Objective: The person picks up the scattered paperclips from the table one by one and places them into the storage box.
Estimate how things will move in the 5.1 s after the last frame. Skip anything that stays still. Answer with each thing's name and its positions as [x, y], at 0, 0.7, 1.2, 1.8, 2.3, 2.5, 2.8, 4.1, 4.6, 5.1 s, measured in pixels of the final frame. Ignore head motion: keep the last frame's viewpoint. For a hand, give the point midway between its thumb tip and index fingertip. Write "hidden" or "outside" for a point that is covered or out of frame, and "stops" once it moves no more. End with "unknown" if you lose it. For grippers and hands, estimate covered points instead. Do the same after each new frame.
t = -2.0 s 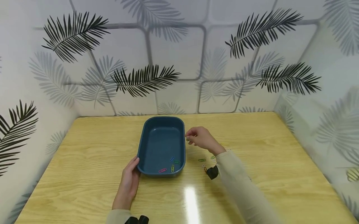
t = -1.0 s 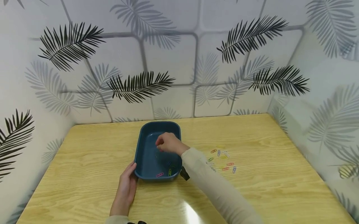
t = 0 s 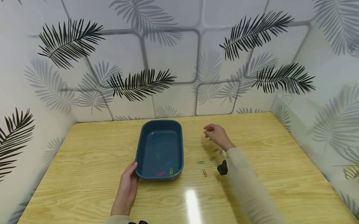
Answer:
yellow paperclip: [221, 146] [221, 146] [221, 146] [219, 143] [209, 140] [203, 143] [195, 145] [168, 156] [167, 159] [162, 170]
right hand: [203, 129] [217, 138] [218, 143] [217, 139] [207, 136] [202, 138] [194, 140] [170, 152] [169, 151] [176, 147]

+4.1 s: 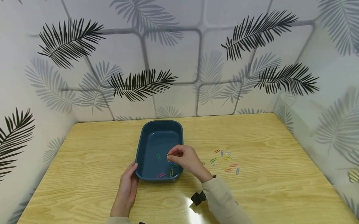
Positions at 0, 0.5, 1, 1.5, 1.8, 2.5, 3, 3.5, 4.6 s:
yellow paperclip: [168, 157] [167, 160] [163, 171] stops
white paperclip: [229, 156] [229, 156] [229, 156] [229, 156] [229, 156] [229, 156] [229, 153] [228, 151] [223, 149]
right hand: [170, 153] [170, 152] [176, 148] [200, 139] [217, 135] [228, 140] [227, 149] [228, 149] [220, 146]

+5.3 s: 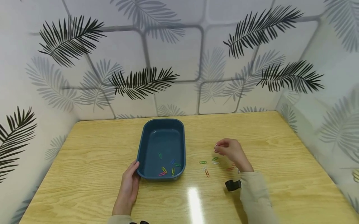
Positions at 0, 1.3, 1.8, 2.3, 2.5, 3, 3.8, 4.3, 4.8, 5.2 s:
white paperclip: [215, 149] [176, 164] [177, 162] [162, 174] stops
right hand: [213, 144] [177, 158] [176, 157] [177, 156] [178, 156] [199, 146] [225, 146] [226, 148] [226, 146] [223, 144]

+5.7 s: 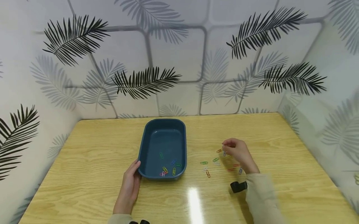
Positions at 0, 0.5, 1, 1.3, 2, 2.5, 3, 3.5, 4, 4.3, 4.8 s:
white paperclip: [223, 147] [208, 144] [185, 150] [180, 153] [178, 153] [171, 170] stops
right hand: [220, 143] [206, 139] [186, 144] [180, 147] [179, 147] [180, 147] [195, 146] [215, 145] [213, 155] stops

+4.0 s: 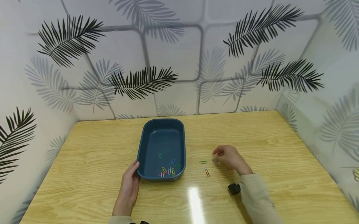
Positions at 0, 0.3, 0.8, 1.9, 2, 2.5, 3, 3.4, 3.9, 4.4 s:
white paperclip: [216, 163] [216, 163] [216, 161] [216, 155] [215, 154] [202, 151] [183, 151] [177, 155] [177, 155] [172, 167]
right hand: [212, 154] [212, 157] [213, 156] [214, 150] [214, 149] [201, 146] [184, 147] [178, 150] stops

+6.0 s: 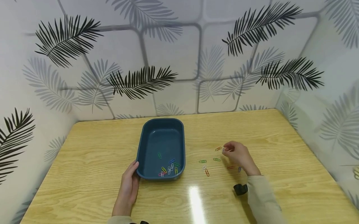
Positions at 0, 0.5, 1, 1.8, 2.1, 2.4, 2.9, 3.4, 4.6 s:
yellow paperclip: [229, 154] [229, 154] [230, 155] [226, 148] [217, 144] [201, 145] [183, 151] [176, 156] [168, 164]
right hand: [221, 147] [226, 149] [228, 152] [223, 147] [215, 142] [200, 142] [183, 148] [176, 151] [182, 147]

